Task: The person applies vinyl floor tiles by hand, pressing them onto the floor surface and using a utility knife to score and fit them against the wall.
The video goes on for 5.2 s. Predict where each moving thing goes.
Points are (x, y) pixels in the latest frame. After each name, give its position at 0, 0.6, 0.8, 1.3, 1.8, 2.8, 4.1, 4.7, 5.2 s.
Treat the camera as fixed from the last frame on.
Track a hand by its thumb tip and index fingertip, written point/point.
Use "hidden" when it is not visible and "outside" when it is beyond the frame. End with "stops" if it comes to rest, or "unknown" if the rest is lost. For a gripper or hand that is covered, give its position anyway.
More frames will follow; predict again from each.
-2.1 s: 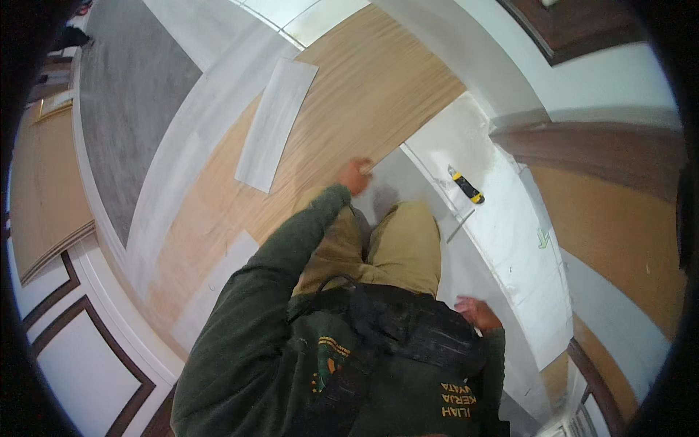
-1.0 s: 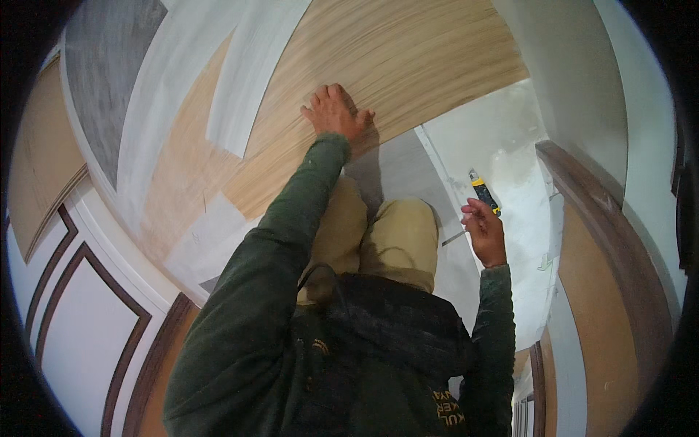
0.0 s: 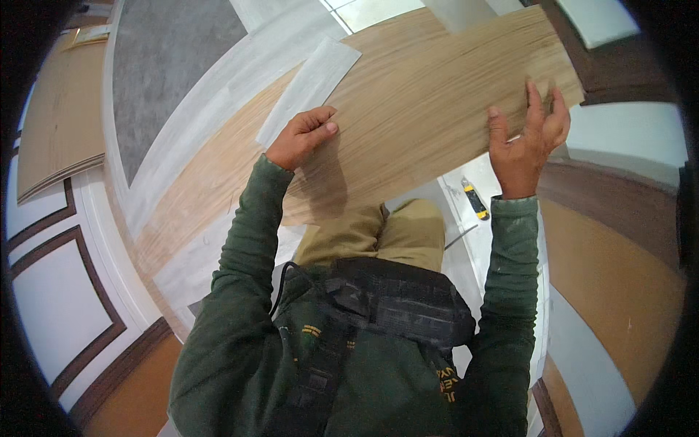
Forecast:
light wood-grain vinyl plank: (421, 115) (385, 270) (377, 266) (370, 255) (360, 254) (491, 174) (452, 93) (448, 117) (448, 114)
light wood-grain vinyl plank offcut: hidden hidden hidden hidden hidden (267, 180) (283, 161) stops
left hand: (332, 127)/(342, 122) (372, 208)/(378, 201) (384, 216)/(383, 204) (391, 206)/(390, 205) (380, 206)/(381, 211) (322, 133)/(317, 133) (406, 134)/(394, 109) stops
right hand: (494, 112)/(531, 83) (422, 226)/(447, 235) (415, 214)/(450, 228) (420, 192)/(446, 214) (412, 181)/(430, 203) (415, 143)/(439, 154) (408, 100)/(412, 99) (459, 125)/(473, 133) (459, 127)/(470, 132)

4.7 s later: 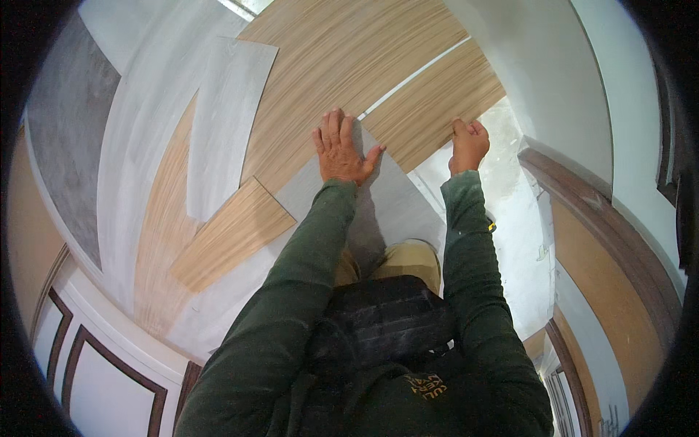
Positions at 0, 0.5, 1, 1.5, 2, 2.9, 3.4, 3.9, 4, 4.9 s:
left hand: (380, 149)/(350, 117) (381, 146)/(355, 114) (374, 155)/(378, 133) (376, 144)/(365, 119) (376, 148)/(366, 125) (382, 167)/(396, 142) stops
right hand: (453, 119)/(469, 121) (453, 123)/(466, 122) (441, 140)/(447, 142) (431, 146)/(433, 151) (431, 146)/(436, 152) (430, 147)/(434, 153) (433, 144)/(437, 152) (431, 137)/(447, 142) (441, 129)/(458, 134) (454, 130)/(457, 134)

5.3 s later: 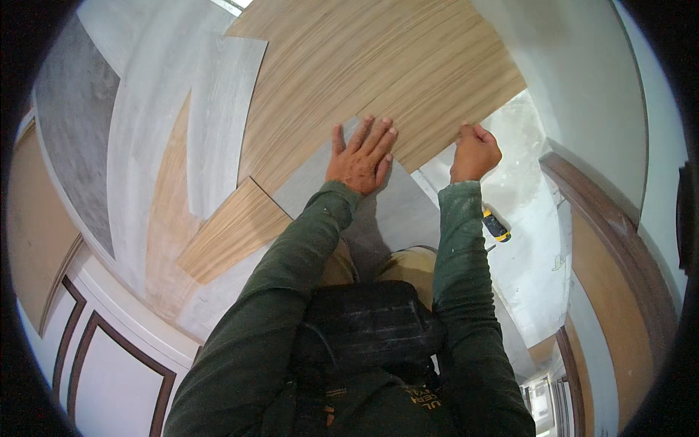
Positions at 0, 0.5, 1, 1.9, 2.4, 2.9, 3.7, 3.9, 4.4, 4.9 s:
light wood-grain vinyl plank: (446, 97) (439, 96) (440, 92) (449, 103) (437, 156) (435, 105) (445, 89) (444, 88) (447, 87) (447, 94)
left hand: (387, 157)/(392, 130) (366, 141)/(345, 112) (366, 142)/(344, 115) (356, 140)/(339, 110) (386, 160)/(394, 151) (405, 154)/(420, 146) (381, 142)/(331, 108) (382, 140)/(335, 107) (382, 136)/(338, 100) (371, 129)/(324, 98)
right hand: (466, 124)/(469, 127) (461, 122)/(466, 127) (463, 123)/(470, 128) (474, 125)/(470, 122) (481, 137)/(473, 121) (463, 138)/(465, 132) (467, 116)/(479, 126) (469, 116)/(481, 128) (427, 150)/(460, 137) (428, 143)/(457, 138)

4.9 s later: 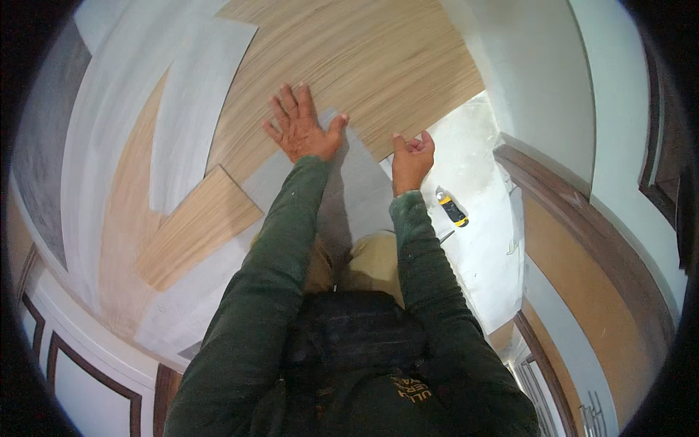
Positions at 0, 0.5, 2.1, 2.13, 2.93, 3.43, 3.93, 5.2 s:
left hand: (345, 120)/(303, 87) (347, 122)/(318, 93) (356, 116)/(301, 81) (354, 116)/(299, 82) (299, 122)/(279, 99) (312, 115)/(284, 93) (315, 113)/(287, 91) (312, 116)/(274, 96)
right hand: (395, 135)/(421, 133) (407, 124)/(424, 134) (367, 55)/(362, 67) (366, 54)/(360, 67) (421, 39)/(375, 42) (378, 38)/(357, 48) (313, 69)/(310, 49) (402, 102)/(409, 93)

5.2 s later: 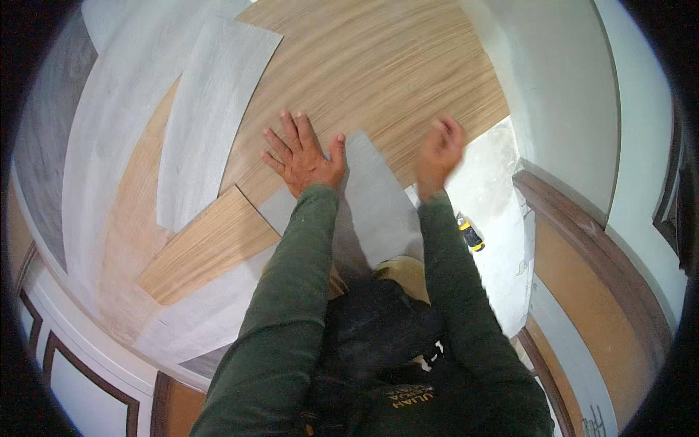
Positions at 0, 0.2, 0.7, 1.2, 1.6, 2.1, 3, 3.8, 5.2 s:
left hand: (340, 136)/(300, 112) (345, 137)/(303, 113) (358, 135)/(298, 111) (375, 124)/(298, 99) (372, 124)/(296, 98) (373, 126)/(326, 76) (368, 125)/(321, 69) (371, 123)/(323, 72) (413, 151)/(407, 118)
right hand: (432, 127)/(439, 117) (435, 167)/(440, 170) (431, 159)/(435, 166) (430, 158)/(436, 165) (424, 130)/(434, 119) (415, 111)/(426, 93) (430, 99)/(432, 82) (414, 147)/(439, 128) (420, 197)/(430, 179)

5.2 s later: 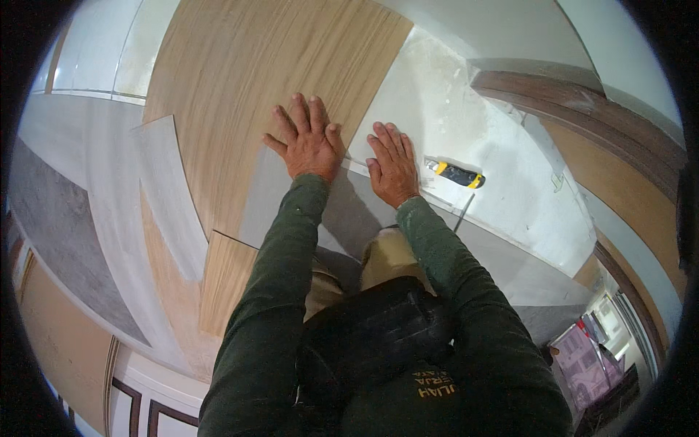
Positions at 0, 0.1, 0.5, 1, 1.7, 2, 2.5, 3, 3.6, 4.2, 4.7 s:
left hand: (335, 126)/(313, 102) (332, 124)/(312, 100) (311, 91)/(277, 64) (291, 107)/(277, 82) (346, 113)/(332, 86) (345, 114)/(332, 88) (345, 117)/(329, 90) (349, 112)/(334, 85) (334, 160)/(310, 102) (336, 151)/(287, 107) (284, 161)/(252, 139)
right hand: (374, 164)/(373, 142) (374, 162)/(372, 141) (383, 156)/(377, 138) (384, 152)/(377, 138) (378, 152)/(375, 134) (356, 73)/(372, 51) (343, 61)/(367, 40) (349, 54)/(367, 38) (358, 53)/(370, 31) (319, 102)/(327, 79) (312, 101)/(313, 81)

